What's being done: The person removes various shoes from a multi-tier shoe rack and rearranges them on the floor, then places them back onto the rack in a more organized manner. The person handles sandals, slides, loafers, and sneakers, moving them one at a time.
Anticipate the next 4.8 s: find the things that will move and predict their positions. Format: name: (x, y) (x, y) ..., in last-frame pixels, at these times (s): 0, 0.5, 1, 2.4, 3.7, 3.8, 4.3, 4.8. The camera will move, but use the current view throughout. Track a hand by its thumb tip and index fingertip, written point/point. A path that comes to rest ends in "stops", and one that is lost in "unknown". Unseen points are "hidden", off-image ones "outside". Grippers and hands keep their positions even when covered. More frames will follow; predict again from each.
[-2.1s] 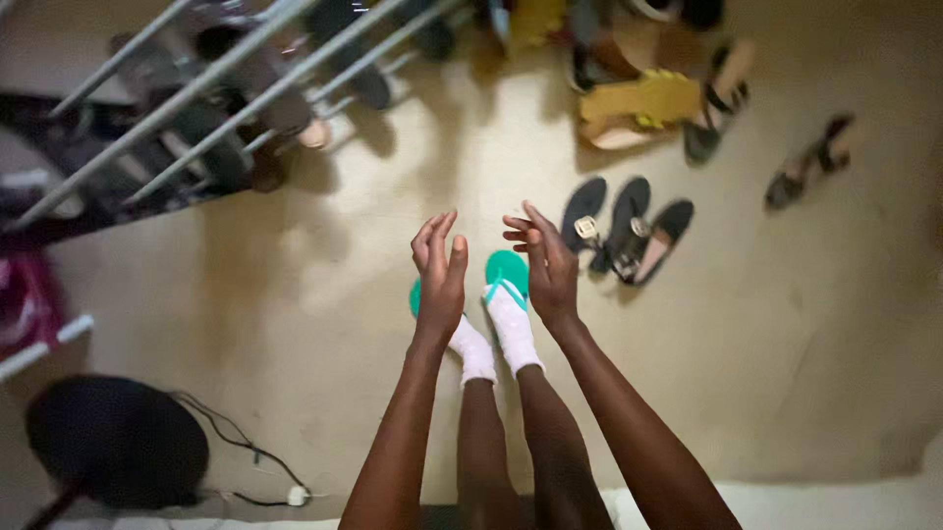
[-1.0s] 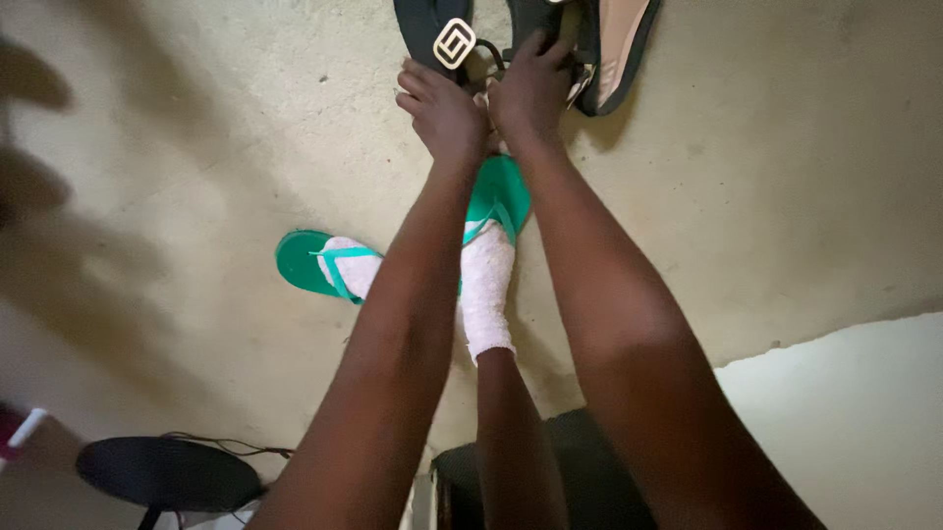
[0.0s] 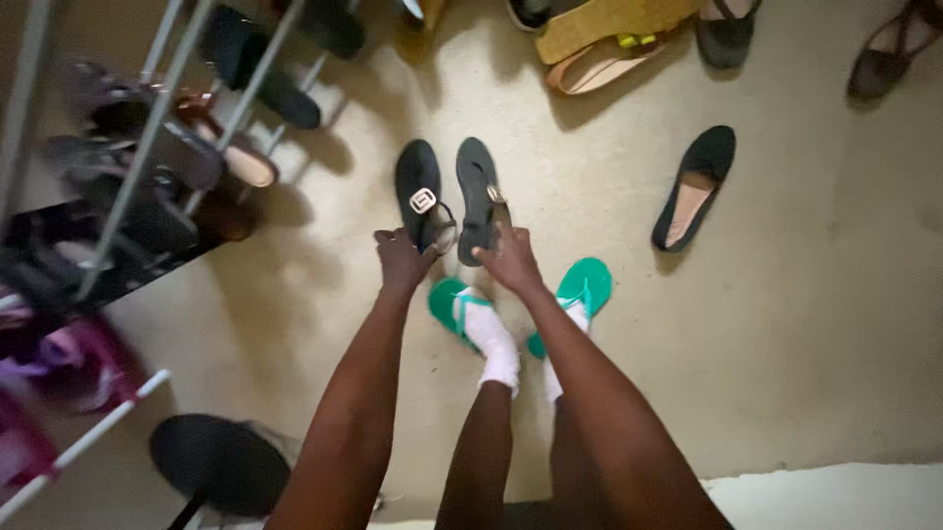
black flat sandal with gold buckle: (420, 196) (376, 283) stops
black flat sandal with gold buckle: (477, 199) (425, 287) stops
yellow slide sandal: (611, 24) (611, 24) (462, 101) (331, 222) (244, 366) stops
yellow slide sandal: (420, 26) (420, 26) (420, 26) hidden (263, 425) (276, 423) (293, 357) (247, 370)
left hand: (431, 251)/(407, 237) (413, 228)/(405, 223) (405, 211)/(403, 209) (352, 250)/(344, 223) (322, 415)/(302, 425) (336, 410)/(302, 423) (335, 363)/(323, 350) (309, 376)/(322, 359)
right hand: (474, 249)/(497, 221) (461, 207)/(472, 190) (422, 137)/(414, 99) unknown

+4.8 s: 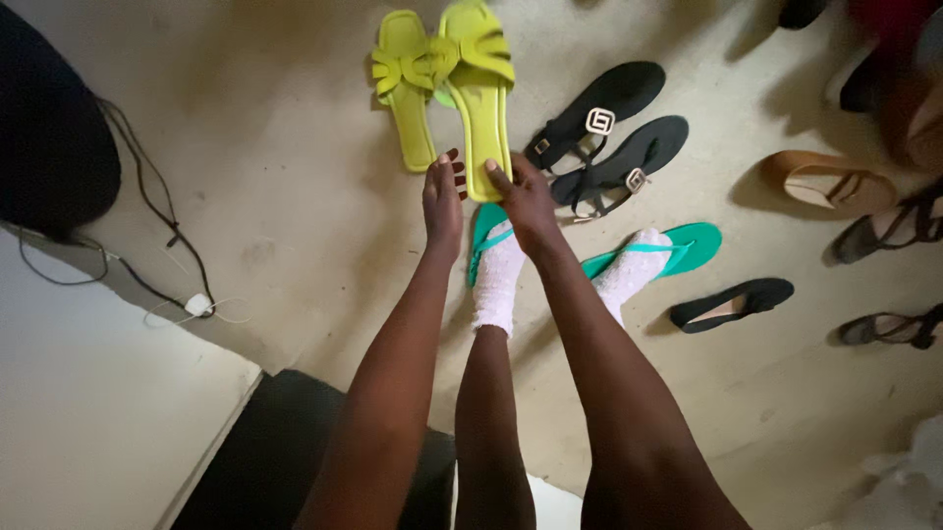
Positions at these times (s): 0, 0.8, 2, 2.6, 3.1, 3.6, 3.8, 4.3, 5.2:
yellow slide sandal: (477, 97) (368, 89) stops
tan loafer with bow: (828, 183) (828, 183) (890, 213) outside stops
black strappy heeled sandal: (887, 224) (887, 224) (887, 224) (852, 196) (842, 229) (793, 225) (794, 225) (666, 165) (556, 147)
black strappy heeled sandal: (888, 327) (888, 327) (888, 327) (888, 327) (857, 292) (829, 261) (817, 264) (688, 209) (622, 153)
left hand: (444, 163)/(455, 156) (470, 163)/(472, 163) (704, 215)/(697, 197) (725, 202)/(717, 186) (711, 212)/(705, 198) (709, 217)/(706, 204) (692, 217)/(689, 204) (591, 231)/(586, 214) (529, 248)/(528, 232)
right hand: (489, 165)/(480, 161) (538, 190)/(539, 179) (730, 223)/(736, 218) (881, 209)/(895, 199) (886, 251)/(906, 235) (854, 257)/(866, 251) (858, 257)/(873, 252) (722, 217)/(733, 212) (639, 231)/(626, 229)

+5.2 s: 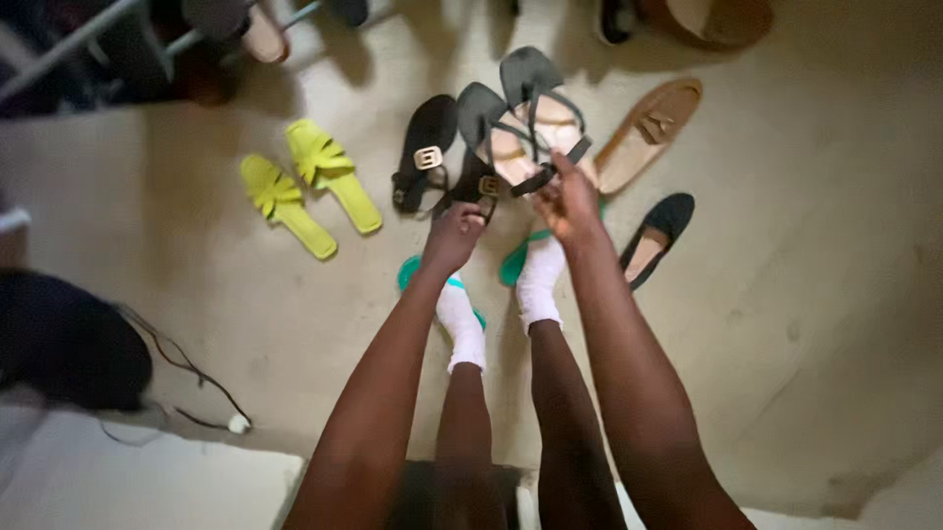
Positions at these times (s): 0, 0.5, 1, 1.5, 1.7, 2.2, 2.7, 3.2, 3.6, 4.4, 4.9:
black strappy heeled sandal: (495, 137) (392, 236) (290, 291) (266, 321) (290, 320) stops
black strappy heeled sandal: (547, 112) (413, 220) (283, 267) (248, 296) (294, 303) stops
left hand: (484, 211)/(480, 200) (358, 298)/(372, 297) (234, 363)/(245, 354) (205, 395)/(214, 386) (239, 386)/(245, 376) (296, 299)/(306, 293) (408, 241)/(408, 234) (543, 233)/(539, 223) (598, 148)/(592, 140) (551, 31)/(525, 3) (523, 46)/(498, 28)
right hand: (564, 148)/(556, 155) (399, 267)/(393, 270) (243, 333)/(244, 341) (201, 355)/(207, 355) (232, 351)/(239, 350) (297, 282)/(298, 278) (453, 219)/(444, 211) (589, 227)/(578, 219) (655, 135)/(642, 130) outside (614, 58)/(667, 17)

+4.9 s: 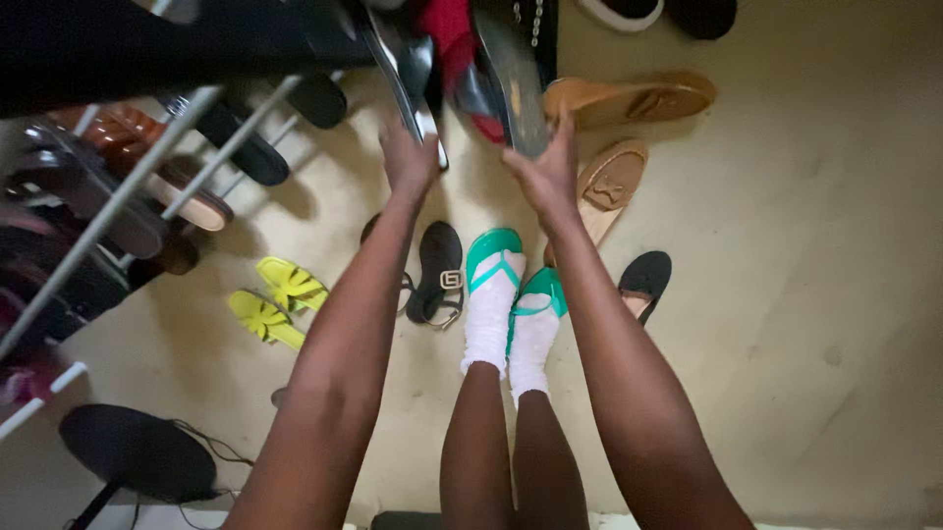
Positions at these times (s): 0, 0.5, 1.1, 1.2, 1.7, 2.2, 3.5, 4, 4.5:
black flip-flop with white insole: (411, 81) (506, 239) (641, 310) (656, 325) (757, 286) (704, 232) (561, 471) (382, 477) (336, 443)
black wide-strap sandal with white insole: (508, 81) (681, 322) (866, 369) (882, 359) (882, 359) (744, 259) outside outside outside
left hand: (428, 134)/(400, 118) (503, 290)/(499, 275) (648, 380)/(643, 364) (671, 388)/(667, 366) (696, 343)/(678, 324) (651, 268)/(634, 250) outside outside outside
right hand: (507, 152)/(563, 97) (670, 337)/(646, 318) (767, 399)/(730, 370) (736, 397)/(703, 373) (781, 361)/(767, 346) (708, 264)/(737, 259) outside outside outside

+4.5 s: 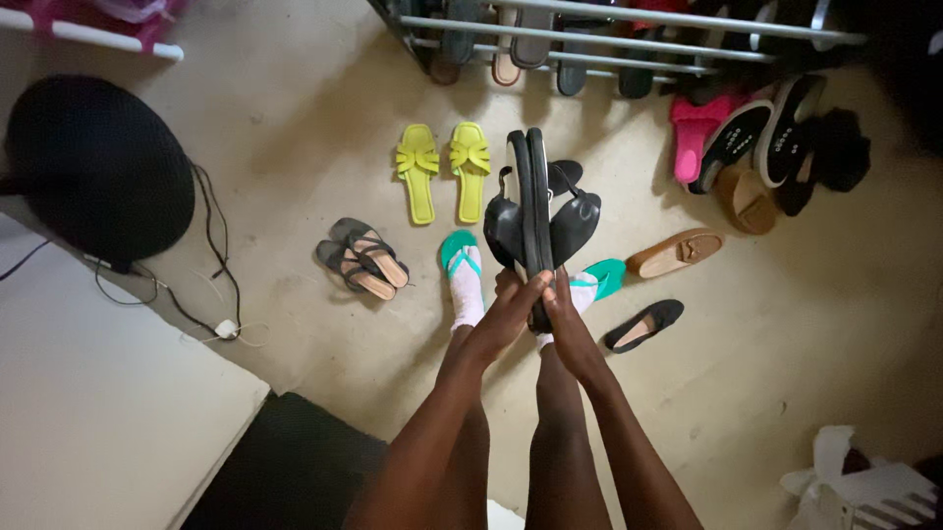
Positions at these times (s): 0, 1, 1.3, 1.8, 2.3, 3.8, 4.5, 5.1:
black flip-flop with white insole: (542, 213) (490, 129) (514, 86) (534, 32) (527, 1) outside (542, 31) (542, 31)
black wide-strap sandal with white insole: (516, 216) (461, 100) (490, 78) (507, 24) outside outside hidden hidden
left hand: (542, 281)/(542, 281) (495, 184)/(510, 196) (505, 135)/(457, 124) (491, 53)/outside (477, 6)/outside outside (456, 88)/(469, 26) (380, 319)/(363, 304)
right hand: (546, 291)/(551, 262) (489, 212)/(514, 176) (492, 162)/(528, 113) (509, 116)/(543, 64) (507, 90)/(537, 36) (471, 8)/outside (506, 161)/(516, 118) (396, 266)/(387, 237)

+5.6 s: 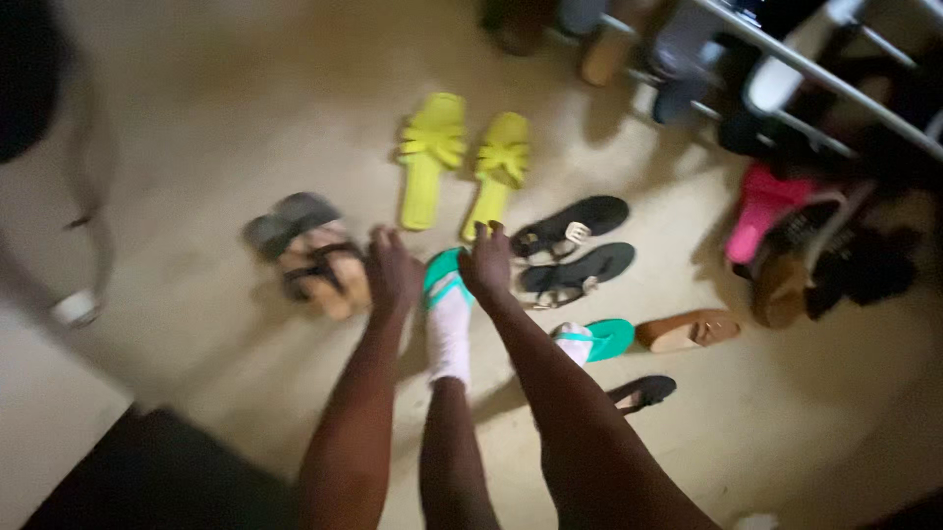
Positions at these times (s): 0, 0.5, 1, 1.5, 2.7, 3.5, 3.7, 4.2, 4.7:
yellow slide sandal: (430, 156) (440, 170) (586, 404) (895, 504) outside outside hidden hidden hidden
yellow slide sandal: (498, 172) (517, 176) (591, 376) (865, 467) outside outside outside outside outside
left hand: (419, 261)/(401, 235) (443, 233)/(411, 209) (536, 405)/(533, 374) (701, 458)/(686, 416) outside outside outside outside outside
right hand: (468, 256)/(485, 227) (479, 230)/(516, 204) (571, 414)/(574, 344) (763, 474)/(730, 393) (933, 355)/outside (938, 56)/outside (898, 35)/outside (904, 37)/outside (707, 347)/(765, 338)

